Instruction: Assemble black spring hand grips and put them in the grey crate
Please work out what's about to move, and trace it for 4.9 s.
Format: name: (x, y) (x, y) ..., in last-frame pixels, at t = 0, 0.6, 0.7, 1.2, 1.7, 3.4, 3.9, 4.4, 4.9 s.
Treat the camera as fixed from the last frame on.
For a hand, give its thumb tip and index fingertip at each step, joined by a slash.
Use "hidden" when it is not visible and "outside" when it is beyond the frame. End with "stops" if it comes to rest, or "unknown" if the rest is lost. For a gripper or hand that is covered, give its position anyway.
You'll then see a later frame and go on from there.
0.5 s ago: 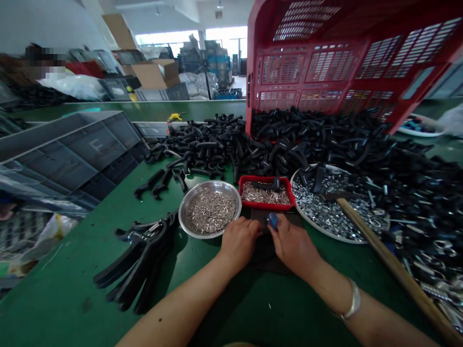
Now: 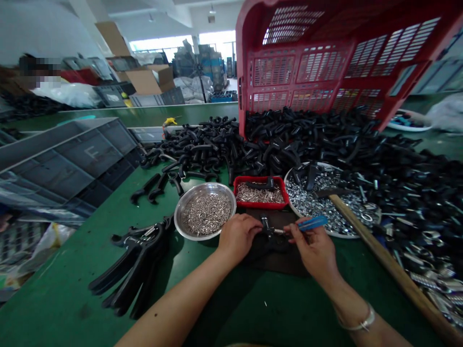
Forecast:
black spring hand grip: (268, 243) (273, 242) (274, 242) (272, 244) (275, 242) (272, 236) (272, 235) (271, 237) (188, 236)
blue-handled pick tool: (309, 225) (308, 232) (307, 232) (319, 213) (263, 181) stops
wooden-handled hammer: (375, 245) (375, 245) (375, 245) (375, 245) (375, 245) (364, 250) (329, 258) (339, 263) (394, 265)
left hand: (259, 229)/(263, 227) (270, 234)/(285, 223) (271, 235)/(289, 225) (265, 237)/(280, 224) (273, 264)/(277, 241) (266, 253)/(269, 228) (266, 250)/(259, 222) (266, 250)/(259, 221) (186, 249)/(199, 235)
right hand: (292, 226)/(297, 222) (295, 235)/(297, 231) (296, 235)/(296, 231) (303, 212)/(305, 209) (319, 208)/(323, 200) (399, 310)/(385, 263) (366, 297)/(357, 257) (367, 296)/(349, 261) (377, 258)/(380, 233)

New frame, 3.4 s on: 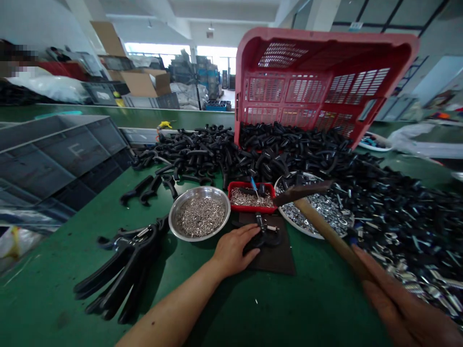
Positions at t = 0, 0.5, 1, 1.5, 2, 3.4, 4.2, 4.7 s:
black spring hand grip: (263, 237) (262, 237) (262, 238) (187, 236) (177, 310) hidden hidden hidden
wooden-handled hammer: (337, 242) (312, 251) (317, 255) (349, 250) (351, 246) stops
left hand: (258, 252)/(261, 229) (257, 250)/(251, 224) (257, 249)/(251, 223) (187, 245)/(197, 234) (161, 297)/(182, 305) (236, 285)/(232, 269) (265, 241)/(263, 237) (266, 239)/(263, 235)
right hand: (363, 291)/(353, 253) (340, 283)/(333, 250) (341, 284)/(327, 256) (348, 252)/(351, 233) unknown

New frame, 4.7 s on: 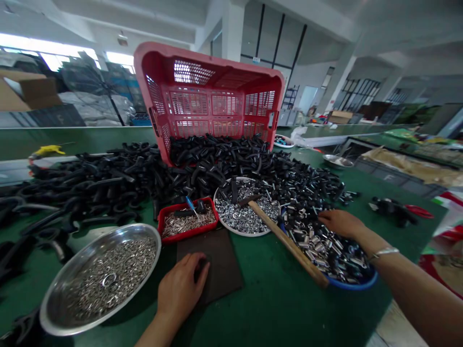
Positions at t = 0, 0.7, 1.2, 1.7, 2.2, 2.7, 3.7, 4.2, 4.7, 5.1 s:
steel coil spring: hidden hidden (336, 224) (263, 262) (268, 252) (217, 252) (210, 253) (211, 250) (230, 246) (234, 247)
black slotted grip handle: hidden hidden hidden hidden hidden (176, 218) (176, 218) (176, 218) (189, 213) (199, 210)
left hand: (206, 263)/(205, 259) (204, 264)/(202, 261) (202, 267)/(201, 264) (236, 222)/(235, 220) (237, 218)/(235, 217) (215, 249)/(216, 256) (203, 243)/(205, 255) (204, 245)/(207, 256) (191, 220)/(190, 217) (198, 215)/(199, 211)
right hand: (321, 217)/(320, 218) (319, 239)/(315, 234) (331, 224)/(330, 227) (264, 265)/(261, 253) (273, 249)/(268, 243) (219, 247)/(220, 243) (215, 249)/(217, 246) (216, 246)/(220, 242) (231, 239)/(231, 232) (235, 240)/(232, 235)

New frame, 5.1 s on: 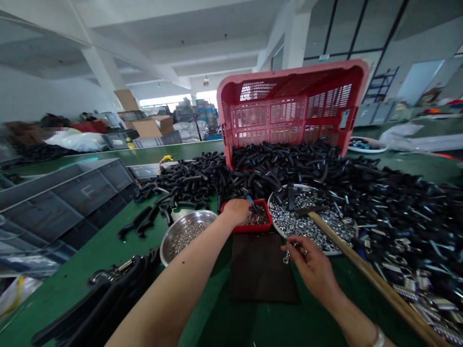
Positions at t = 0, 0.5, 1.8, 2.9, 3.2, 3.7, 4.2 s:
steel coil spring: (289, 254) (291, 231) (258, 238) (253, 238) (252, 242) (250, 238) (245, 228)
black slotted grip handle: (255, 208) (257, 257) (244, 260) (250, 259) (251, 265) (248, 260) (241, 255)
black adjusting screw knob: hidden hidden hidden hidden hidden (320, 210) (248, 249)
left hand: (253, 213)/(254, 210) (257, 238)/(264, 246) (247, 239)/(257, 251) (251, 238)/(260, 248) (258, 243)/(260, 247) (252, 239)/(258, 242) (236, 238)/(253, 252)
right hand: (290, 246)/(288, 240) (290, 230)/(290, 222) (272, 224)/(272, 224) (256, 246)/(256, 242) (294, 227)/(293, 220) (325, 218)/(323, 213) (260, 261)/(248, 246)

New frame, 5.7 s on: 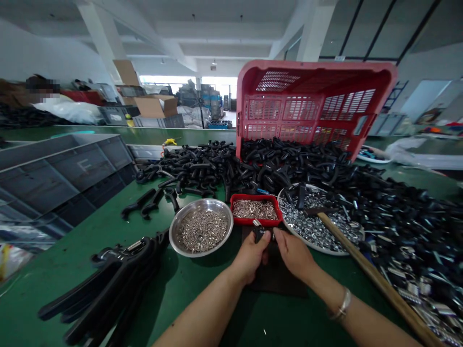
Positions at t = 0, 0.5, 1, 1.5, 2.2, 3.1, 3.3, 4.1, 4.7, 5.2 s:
wooden-handled hammer: (358, 256) (358, 256) (358, 256) (358, 256) (358, 256) (358, 256) (358, 256) (383, 273) (403, 272) (396, 278)
steel coil spring: (257, 224) (260, 224) (261, 223) (263, 227) (272, 233) (284, 245) (283, 243) (284, 243) (284, 242) (285, 248)
black slotted grip handle: (260, 241) (261, 245) (262, 245) (260, 252) (266, 246) (269, 253) (269, 251) (263, 249) (270, 250) (268, 257)
black adjusting screw knob: (273, 236) (275, 235) (277, 235) (281, 238) (270, 253) (275, 263) (274, 261) (273, 263) (274, 263) (270, 267)
left hand: (272, 230)/(268, 236) (268, 229)/(269, 234) (271, 230)/(272, 235) (274, 232)/(272, 241) (279, 261)/(264, 233) (283, 273)/(271, 240) (284, 274)/(272, 241) (256, 208)/(255, 207) (278, 237)/(281, 238) (279, 242)/(286, 231)
right hand: (277, 230)/(274, 244) (277, 232)/(278, 249) (279, 235)/(277, 244) (281, 238)/(281, 251) (300, 197)/(299, 195) (271, 206)/(269, 209) (268, 208)/(264, 210) (361, 254)/(364, 246) (374, 263)/(368, 248) (375, 289)/(373, 265)

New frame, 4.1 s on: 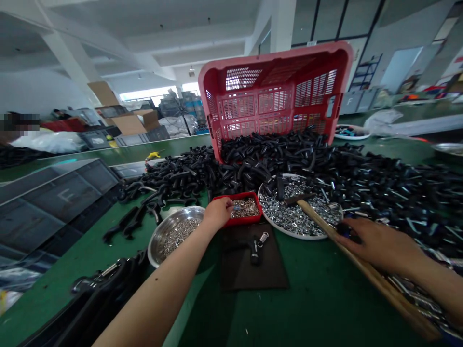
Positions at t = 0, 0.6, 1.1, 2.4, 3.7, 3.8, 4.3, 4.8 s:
wooden-handled hammer: (347, 250) (353, 247) (348, 254) (287, 266) (320, 224) stops
steel coil spring: (264, 237) (264, 236) (265, 242) (260, 239) (272, 222) (272, 222) (272, 224) (268, 222)
black slotted grip handle: (245, 247) (251, 247) (250, 254) (249, 248) (258, 247) stops
black curved grip handle: hidden hidden hidden hidden hidden hidden (194, 195) (208, 175)
left hand: (233, 208)/(233, 207) (254, 233)/(258, 233) (255, 238)/(262, 225) (258, 270)/(244, 242) (192, 197)/(189, 195) (191, 199)/(188, 198) (192, 202)/(190, 201) (210, 182)/(207, 181)
right hand: (335, 234)/(339, 225) (340, 242)/(338, 227) (340, 267)/(342, 243) (317, 292)/(297, 258) (261, 224)/(263, 226) (261, 225)/(262, 225) (263, 227)/(262, 228) (261, 224)/(262, 229)

